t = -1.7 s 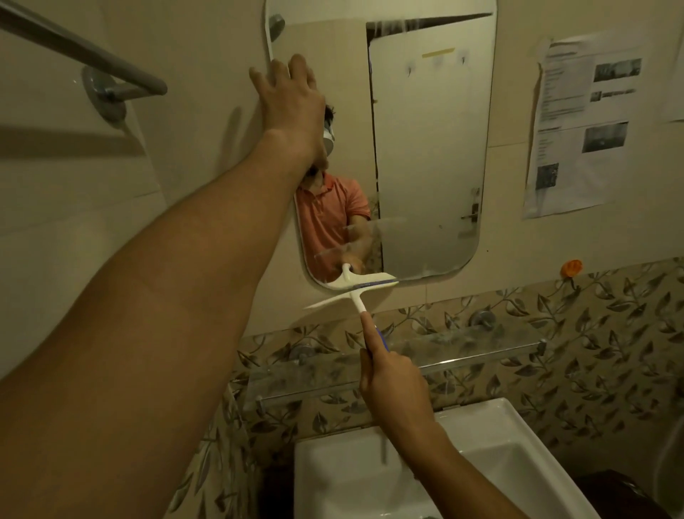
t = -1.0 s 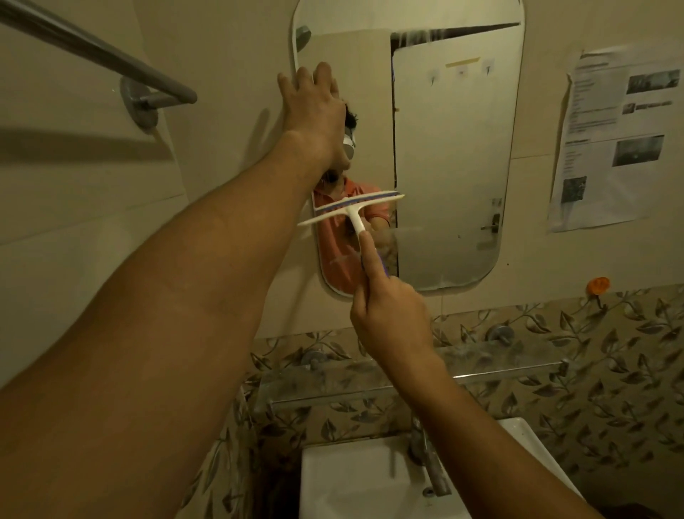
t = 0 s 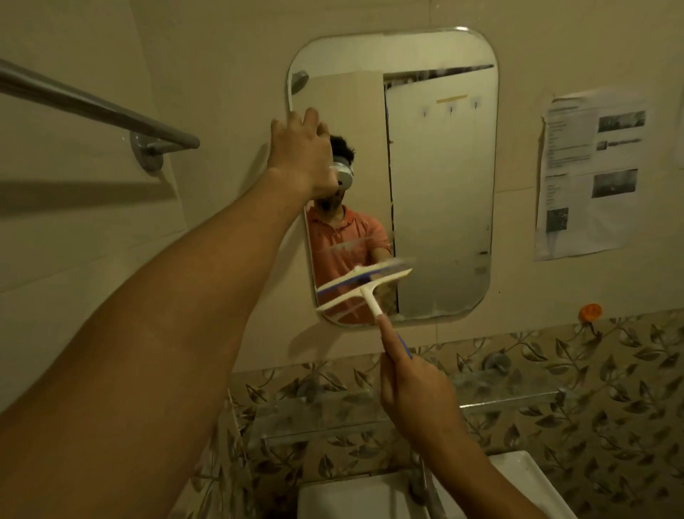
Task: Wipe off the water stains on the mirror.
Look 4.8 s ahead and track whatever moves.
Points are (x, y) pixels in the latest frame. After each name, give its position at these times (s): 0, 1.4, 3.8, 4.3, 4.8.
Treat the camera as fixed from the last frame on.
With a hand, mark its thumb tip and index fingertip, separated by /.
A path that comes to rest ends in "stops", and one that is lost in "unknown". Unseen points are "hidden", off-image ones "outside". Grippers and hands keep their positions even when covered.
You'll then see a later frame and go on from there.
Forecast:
white squeegee with blue handle: (371, 300) (345, 39) hidden hidden hidden
left hand: (338, 174)/(314, 131) (260, 54)/(295, 26) unknown
right hand: (382, 359)/(393, 306) (340, 97)/(351, 27) unknown

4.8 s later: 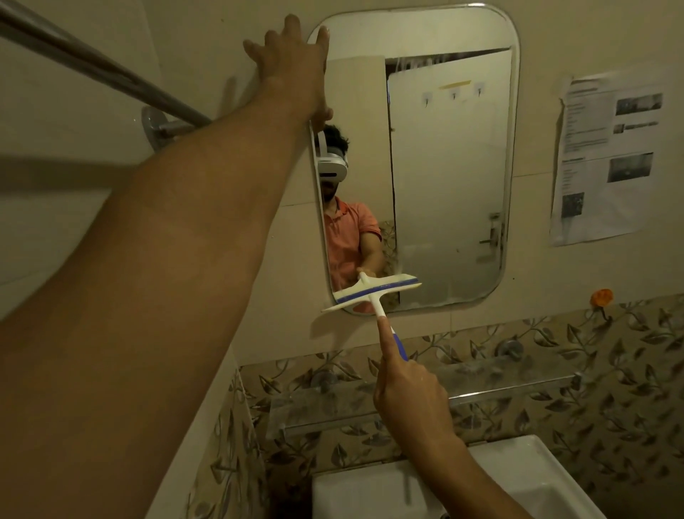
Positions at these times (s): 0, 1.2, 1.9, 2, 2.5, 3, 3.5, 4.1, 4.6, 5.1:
white squeegee with blue handle: hidden (449, 98) (426, 28) (426, 54) (438, 173) (433, 212) (433, 281) (476, 242) outside (491, 71)

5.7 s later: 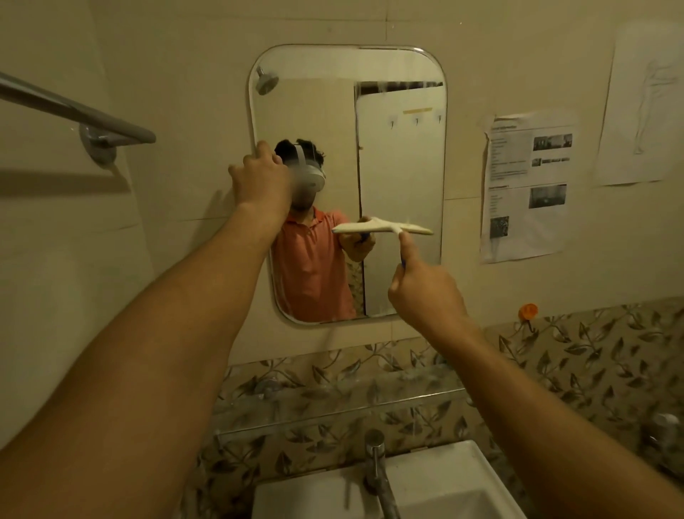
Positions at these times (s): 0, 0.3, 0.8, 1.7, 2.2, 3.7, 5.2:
white squeegee with blue handle: (398, 230) (396, 279) (400, 324) (438, 48) (440, 103) (436, 294) (321, 64)
left hand: (277, 194)/(267, 169) (277, 196)/(268, 166) (277, 196)/(268, 169) (277, 193)/(268, 168) (281, 193)/(269, 174) (275, 194)/(269, 176) (319, 229)/(296, 178)
right hand: (399, 269)/(404, 222) (401, 316)/(407, 270) (407, 355)/(409, 316) (451, 69)/(454, 23) (449, 133)/(449, 90) (440, 329)/(446, 290) (344, 104)/(334, 56)

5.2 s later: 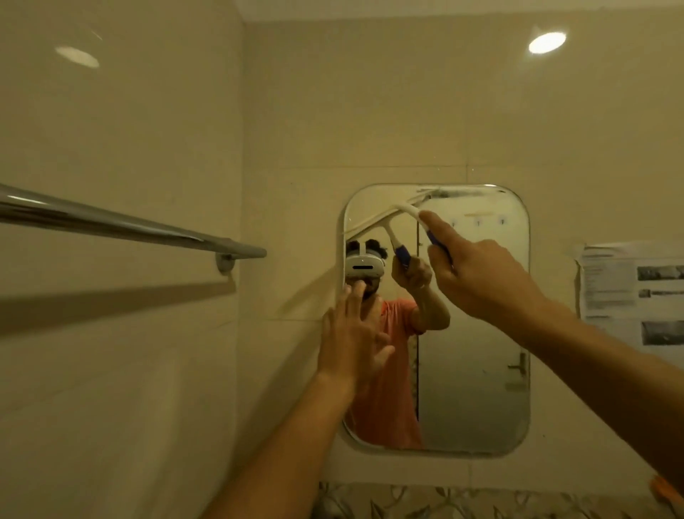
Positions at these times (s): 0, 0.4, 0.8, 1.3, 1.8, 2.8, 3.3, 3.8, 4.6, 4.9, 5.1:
white squeegee with blue handle: (414, 212) (378, 193) (376, 196) (397, 234) (381, 190) (387, 211) (398, 203) (407, 253) (458, 191) (452, 197) (451, 210)
left hand: (394, 344)/(376, 293) (402, 345)/(389, 291) (385, 353)/(382, 303) (390, 340)/(386, 288) (387, 338)/(386, 290) (388, 335)/(385, 294) (387, 344)/(385, 300) (393, 335)/(391, 285) stops
right hand: (432, 244)/(425, 205) (395, 221)/(387, 188) (391, 230)/(385, 191) (409, 277)/(410, 233) (396, 224)/(389, 182) (395, 249)/(396, 207) (405, 238)/(410, 196) (409, 309)/(423, 257) (453, 229)/(471, 189) (445, 235)/(466, 195) (443, 249)/(466, 207)

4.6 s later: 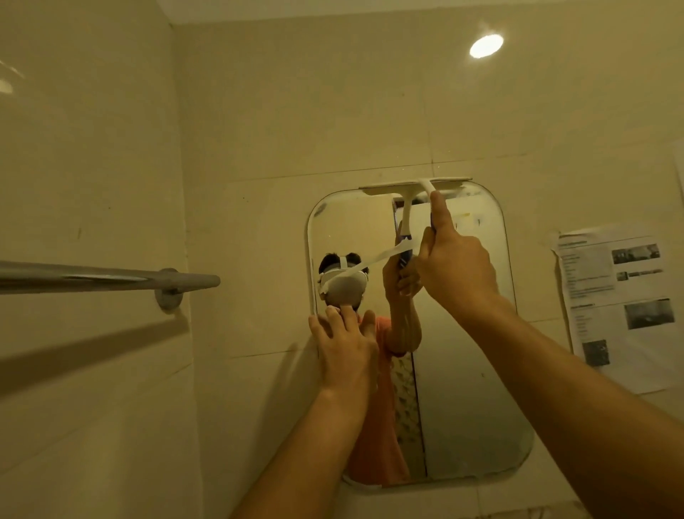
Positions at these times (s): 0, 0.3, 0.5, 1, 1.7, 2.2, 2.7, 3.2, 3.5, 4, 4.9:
white squeegee with blue handle: (430, 189) (424, 196) (425, 211) (472, 217) (477, 251) (496, 218) (501, 244) (489, 246) (497, 243) (490, 227) (452, 227)
right hand: (429, 231)/(442, 185) (421, 239)/(439, 192) (421, 254)/(440, 206) (466, 255)/(484, 213) (463, 287)/(487, 245) (480, 251)/(511, 211) (485, 275)/(513, 237) (471, 283)/(501, 243) (483, 276)/(508, 236) (470, 263)/(501, 222) (439, 272)/(464, 222)

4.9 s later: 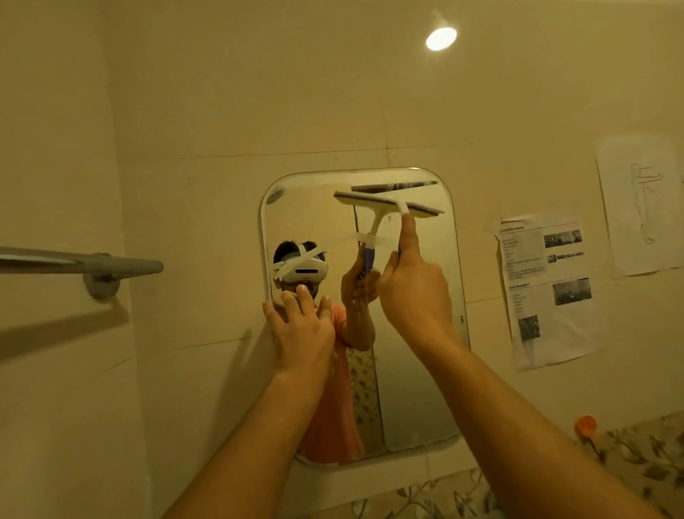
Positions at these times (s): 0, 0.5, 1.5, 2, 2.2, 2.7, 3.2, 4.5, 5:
white squeegee with blue handle: (404, 211) (385, 199) (297, 192) (322, 249) (335, 264) (317, 207) (330, 235) (337, 300) (313, 254)
left hand: (330, 344)/(322, 286) (332, 343)/(323, 286) (331, 343)/(321, 292) (333, 339)/(322, 287) (335, 341)/(324, 289) (332, 343)/(322, 289) (331, 340)/(321, 286) (341, 375)/(328, 314) (339, 372)/(325, 326)
right hand: (391, 255)/(415, 206) (382, 242)/(397, 192) (314, 239)/(309, 187) (354, 311)/(343, 252) (367, 322)/(355, 261) (335, 264)/(332, 207) (348, 284)/(350, 232) (366, 360)/(355, 300) (350, 313)/(327, 249)

